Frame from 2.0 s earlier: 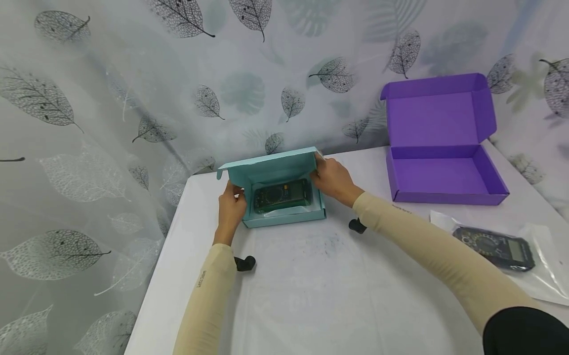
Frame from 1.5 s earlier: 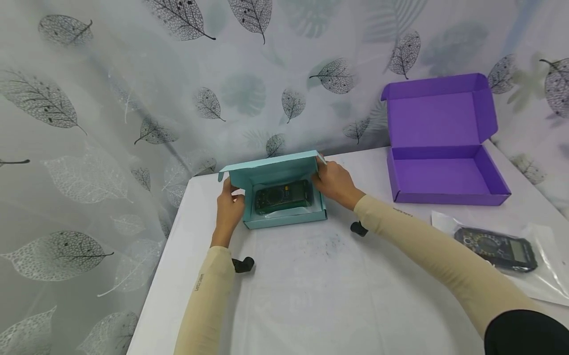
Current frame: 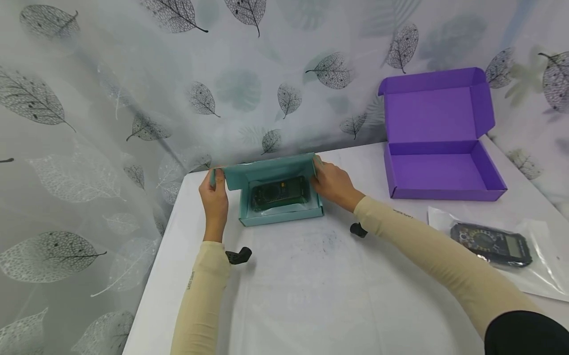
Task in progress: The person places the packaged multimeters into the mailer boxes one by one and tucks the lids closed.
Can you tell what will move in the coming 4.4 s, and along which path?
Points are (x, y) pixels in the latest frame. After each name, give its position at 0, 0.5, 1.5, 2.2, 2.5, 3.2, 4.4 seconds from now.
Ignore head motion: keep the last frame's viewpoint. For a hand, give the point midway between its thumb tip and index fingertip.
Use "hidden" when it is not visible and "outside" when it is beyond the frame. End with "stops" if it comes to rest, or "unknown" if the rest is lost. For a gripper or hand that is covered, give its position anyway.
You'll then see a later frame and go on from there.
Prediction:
left hand: (226, 174) (223, 178) (226, 179) (229, 179) (229, 181) (231, 180) (233, 189)
right hand: (314, 168) (314, 173) (319, 148) (311, 159) (311, 160) (312, 166) (313, 179)

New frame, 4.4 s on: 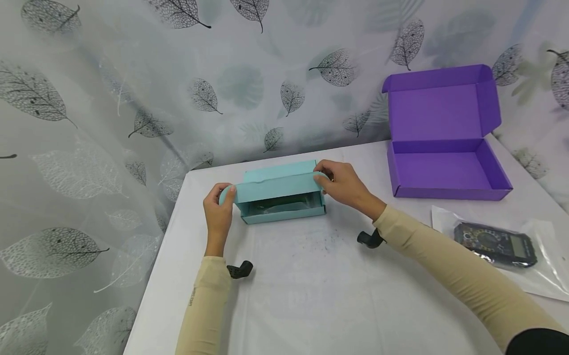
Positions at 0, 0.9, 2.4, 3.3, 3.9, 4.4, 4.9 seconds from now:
left hand: (236, 187) (239, 195) (243, 201) (243, 206) (241, 208) (242, 210) (243, 213)
right hand: (316, 177) (317, 188) (320, 195) (320, 196) (320, 198) (321, 200) (323, 202)

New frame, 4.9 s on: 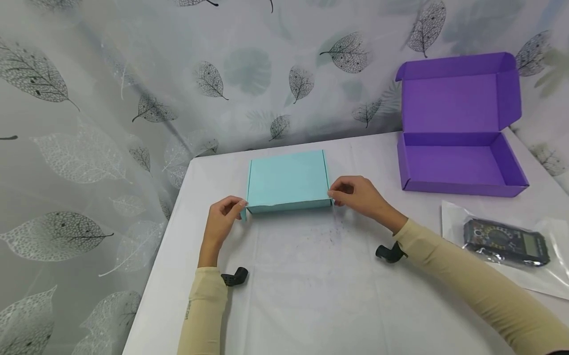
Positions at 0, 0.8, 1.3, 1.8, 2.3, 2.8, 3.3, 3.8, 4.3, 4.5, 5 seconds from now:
left hand: (248, 204) (248, 205) (248, 206) (248, 206) (248, 207) (247, 206) (248, 210) (249, 213) stops

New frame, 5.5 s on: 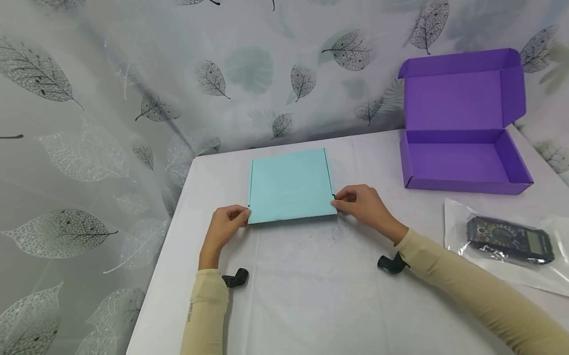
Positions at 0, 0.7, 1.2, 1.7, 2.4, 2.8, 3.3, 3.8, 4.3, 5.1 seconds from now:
left hand: (253, 212) (253, 212) (253, 212) (253, 213) (253, 212) (253, 208) (255, 202) (262, 206) stops
right hand: (335, 203) (337, 203) (337, 204) (337, 206) (338, 206) (338, 200) (330, 196) (329, 198) (329, 195) (329, 193)

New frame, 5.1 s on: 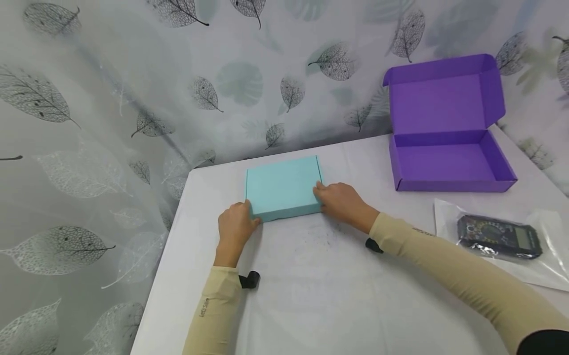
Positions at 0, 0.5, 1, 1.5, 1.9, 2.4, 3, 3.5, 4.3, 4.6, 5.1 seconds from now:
teal mailer box: (284, 188) (283, 189) (282, 189) (257, 192) (244, 190) (237, 191) (243, 195) stops
left hand: (256, 214) (256, 214) (254, 213) (230, 213) (227, 212) (244, 209) (302, 185) (353, 174) (402, 163) (410, 166) (397, 174)
right hand: (320, 198) (320, 197) (318, 197) (290, 201) (273, 203) (272, 206) (390, 178) (464, 197) (502, 236) (503, 234) (496, 238)

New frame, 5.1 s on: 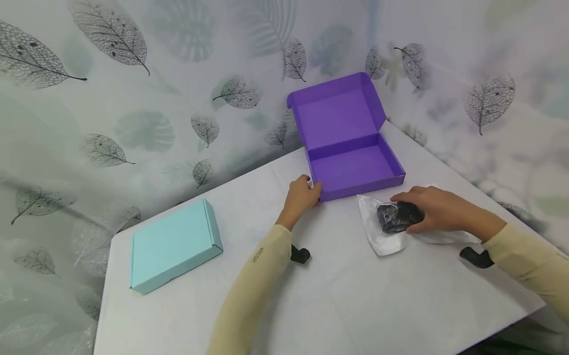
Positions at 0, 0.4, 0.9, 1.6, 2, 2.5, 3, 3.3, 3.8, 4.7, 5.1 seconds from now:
purple mailer box: (344, 141) (331, 151) (305, 170) (278, 187) (275, 192) stops
black multimeter in clear bag: (406, 216) (392, 226) (368, 241) (327, 251) (306, 241) (279, 224) (276, 215) (278, 214) (282, 218) (284, 224) (284, 225)
left hand: (317, 181) (302, 193) (281, 216) (259, 241) (255, 249) (256, 254) (249, 249) (232, 231) (247, 229) (254, 244) (256, 244)
right hand: (401, 218) (386, 228) (360, 244) (320, 254) (298, 244) (273, 227) (270, 217) (272, 217) (278, 220) (286, 219) (311, 217)

